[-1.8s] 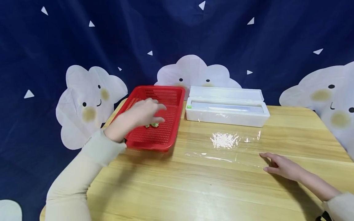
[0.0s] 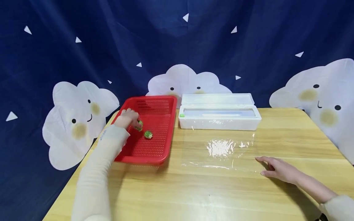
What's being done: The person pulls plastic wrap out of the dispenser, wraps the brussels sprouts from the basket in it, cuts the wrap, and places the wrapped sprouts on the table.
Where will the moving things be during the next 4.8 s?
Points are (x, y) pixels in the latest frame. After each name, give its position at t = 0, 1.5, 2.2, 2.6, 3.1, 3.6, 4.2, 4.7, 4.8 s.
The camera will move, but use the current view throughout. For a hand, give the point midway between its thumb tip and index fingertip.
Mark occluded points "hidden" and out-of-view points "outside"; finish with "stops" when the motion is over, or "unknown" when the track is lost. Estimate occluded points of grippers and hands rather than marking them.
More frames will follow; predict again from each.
green brussels sprout: (139, 125) (231, 150) (226, 156) stops
left hand: (136, 126) (232, 153) (226, 157) (225, 158) (226, 156) (223, 158) (225, 160) (220, 154) (217, 155)

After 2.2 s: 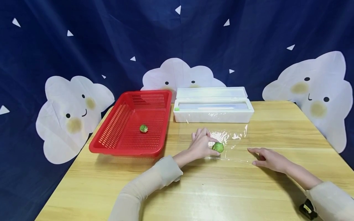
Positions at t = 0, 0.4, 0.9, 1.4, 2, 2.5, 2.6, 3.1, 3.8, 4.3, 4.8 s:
clear plastic wrap sheet: (226, 139) (226, 139) (226, 139) (226, 139) (226, 139) (226, 139) (226, 139) (226, 139) (226, 139) (206, 141) (207, 137)
left hand: (219, 149) (218, 150) (219, 148) (217, 150) (218, 152) (214, 146) (210, 147) (190, 159) (181, 161) (181, 158) (183, 157)
right hand: (250, 156) (250, 157) (249, 156) (250, 157) (250, 156) (250, 157) (250, 157) (250, 156) (251, 155) (254, 164) (255, 163)

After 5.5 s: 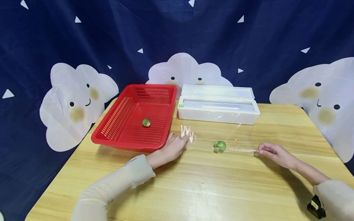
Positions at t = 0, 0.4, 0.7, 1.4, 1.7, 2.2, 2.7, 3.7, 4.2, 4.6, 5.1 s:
green brussels sprout: (220, 146) (220, 146) (220, 146) (220, 146) (220, 146) (220, 146) (220, 146) (220, 142) (220, 139) stops
clear plastic wrap sheet: (220, 138) (220, 137) (220, 137) (221, 137) (220, 137) (220, 139) (221, 139) (221, 132) stops
left hand: (185, 144) (184, 140) (183, 140) (184, 139) (184, 140) (185, 138) (214, 147) (219, 143) (219, 135) (217, 139) (218, 141)
right hand: (260, 155) (258, 150) (259, 149) (256, 148) (257, 150) (262, 148) (234, 147) (220, 145) (220, 138) (223, 135) (235, 138)

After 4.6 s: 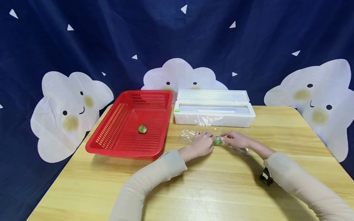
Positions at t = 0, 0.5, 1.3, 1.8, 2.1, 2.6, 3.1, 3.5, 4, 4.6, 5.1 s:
green brussels sprout: (217, 141) (218, 142) (218, 142) (217, 140) (218, 139) (218, 136) (218, 130) (218, 129) (218, 129) stops
clear plastic wrap sheet: (216, 134) (217, 134) (217, 134) (216, 133) (217, 132) (217, 131) (216, 128) (216, 127) (217, 127) (216, 126) (209, 128)
left hand: (214, 143) (216, 145) (216, 145) (207, 143) (213, 142) (213, 138) (214, 130) (214, 133) (214, 131) (213, 129) (192, 103)
right hand: (221, 139) (232, 142) (222, 142) (219, 142) (219, 140) (218, 139) (217, 132) stops

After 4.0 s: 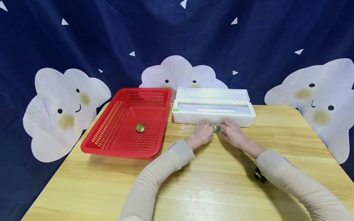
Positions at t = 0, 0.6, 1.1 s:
clear plastic wrap sheet: (216, 126) (216, 126) (208, 127)
left hand: (213, 131) (212, 129) (191, 102)

